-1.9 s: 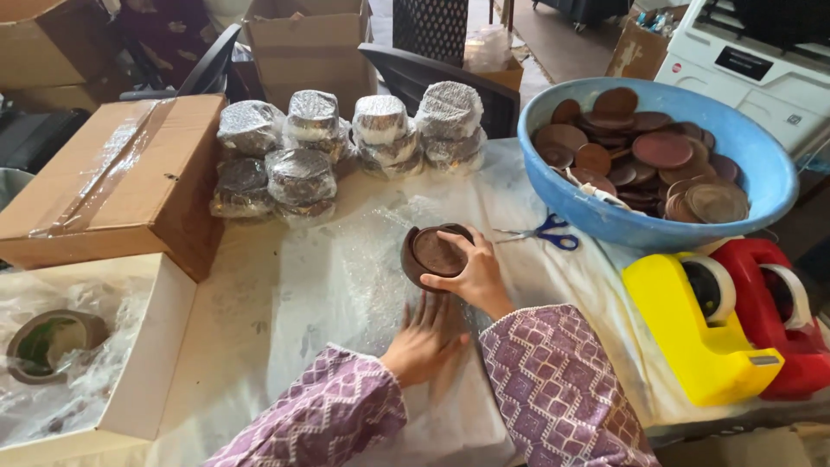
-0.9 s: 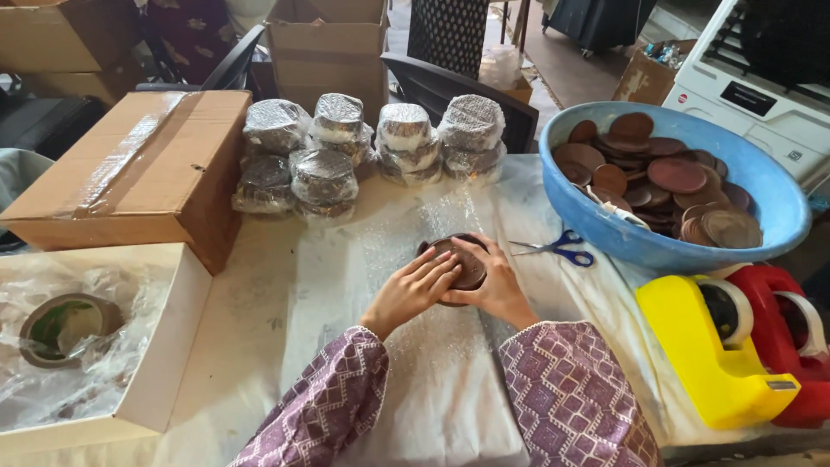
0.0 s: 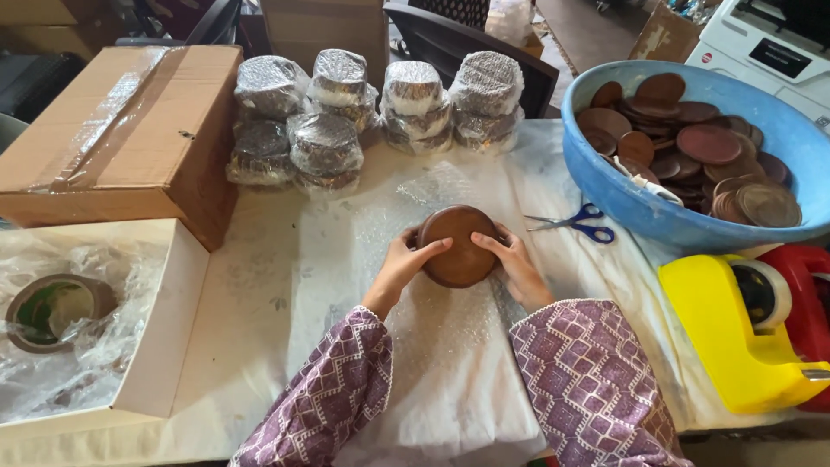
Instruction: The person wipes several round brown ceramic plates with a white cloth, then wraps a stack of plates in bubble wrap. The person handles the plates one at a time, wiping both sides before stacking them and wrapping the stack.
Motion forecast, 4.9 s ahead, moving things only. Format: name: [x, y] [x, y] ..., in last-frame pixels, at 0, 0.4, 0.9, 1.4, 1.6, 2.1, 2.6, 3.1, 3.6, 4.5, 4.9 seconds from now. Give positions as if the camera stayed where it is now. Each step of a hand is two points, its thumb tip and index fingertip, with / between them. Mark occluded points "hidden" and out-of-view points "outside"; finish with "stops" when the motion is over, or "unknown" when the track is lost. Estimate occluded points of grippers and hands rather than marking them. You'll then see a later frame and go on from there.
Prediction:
left hand: [448, 242]/[434, 229] [439, 237]/[414, 227] [439, 235]/[414, 228] [443, 239]/[417, 234] [438, 240]/[416, 231] [440, 267]/[408, 222] [398, 233]/[359, 206] [386, 228]/[368, 195] [417, 241]/[412, 219] [457, 256]/[449, 250] [435, 238]/[429, 230]
right hand: [477, 235]/[475, 221] [476, 234]/[468, 220] [474, 232]/[471, 221] [474, 232]/[486, 223] [477, 235]/[488, 226] [487, 233]/[490, 211] [532, 217]/[533, 205] [549, 278]/[550, 261] [522, 269]/[510, 254] [463, 233]/[456, 217] [468, 233]/[453, 214]

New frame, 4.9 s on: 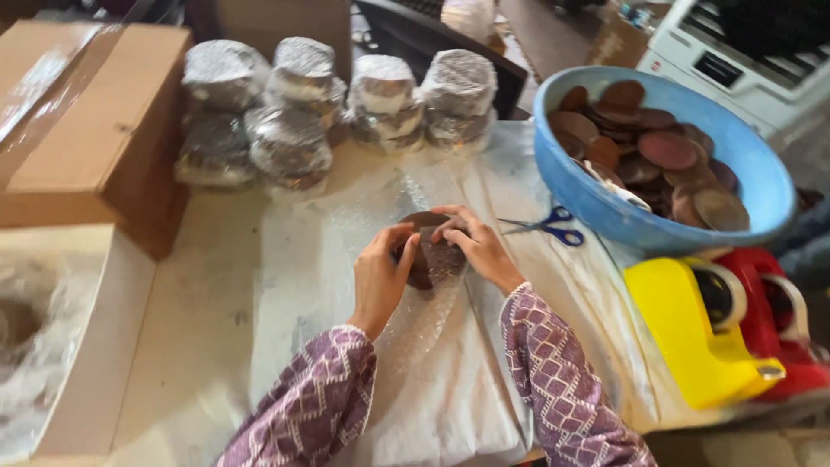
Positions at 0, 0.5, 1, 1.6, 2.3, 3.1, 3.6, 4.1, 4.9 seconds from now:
clear bubble wrap sheet: [412, 263] [406, 265] [411, 264] [407, 265] [412, 269] [417, 272] [421, 279] [420, 278] [414, 270]
left hand: [415, 239]/[409, 230] [421, 250]/[416, 231] [419, 248]/[414, 233] [415, 248]/[412, 232] [422, 249]/[417, 234] [430, 257]/[420, 234] [432, 261]/[423, 236] [394, 238]/[386, 217] [369, 217]/[351, 221]
right hand: [447, 233]/[431, 213] [435, 246]/[433, 204] [448, 251]/[435, 243] [443, 248]/[434, 247] [445, 246]/[438, 248] [451, 249]/[438, 247] [443, 243]/[436, 227] [437, 252]/[432, 237] [437, 253]/[432, 238]

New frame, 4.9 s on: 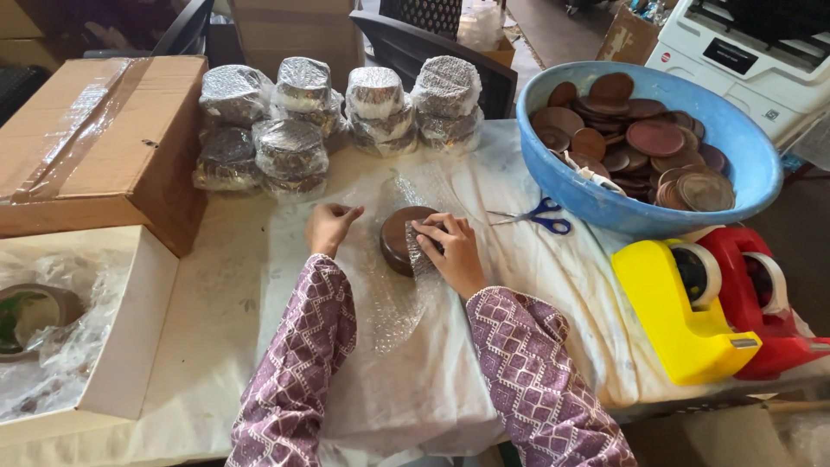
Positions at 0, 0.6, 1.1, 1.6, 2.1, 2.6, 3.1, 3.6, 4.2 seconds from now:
clear bubble wrap sheet: [399, 256] [407, 256] [410, 250] [407, 249] [408, 253] [408, 252] [413, 256] [414, 248] [415, 248]
left hand: [362, 210]/[348, 216] [399, 215]/[389, 217] [411, 226]/[402, 211] [429, 241]/[413, 224] [425, 252]/[410, 223] [425, 257]/[409, 226] [433, 258]/[425, 234] [437, 252]/[428, 244] [436, 256]/[432, 245]
right hand: [419, 238]/[414, 225] [420, 239]/[415, 224] [422, 238]/[420, 222] [432, 231]/[415, 209] [429, 234]/[419, 222] [444, 237]/[421, 230] [454, 244]/[430, 235] [444, 247]/[428, 233] [454, 250]/[427, 231]

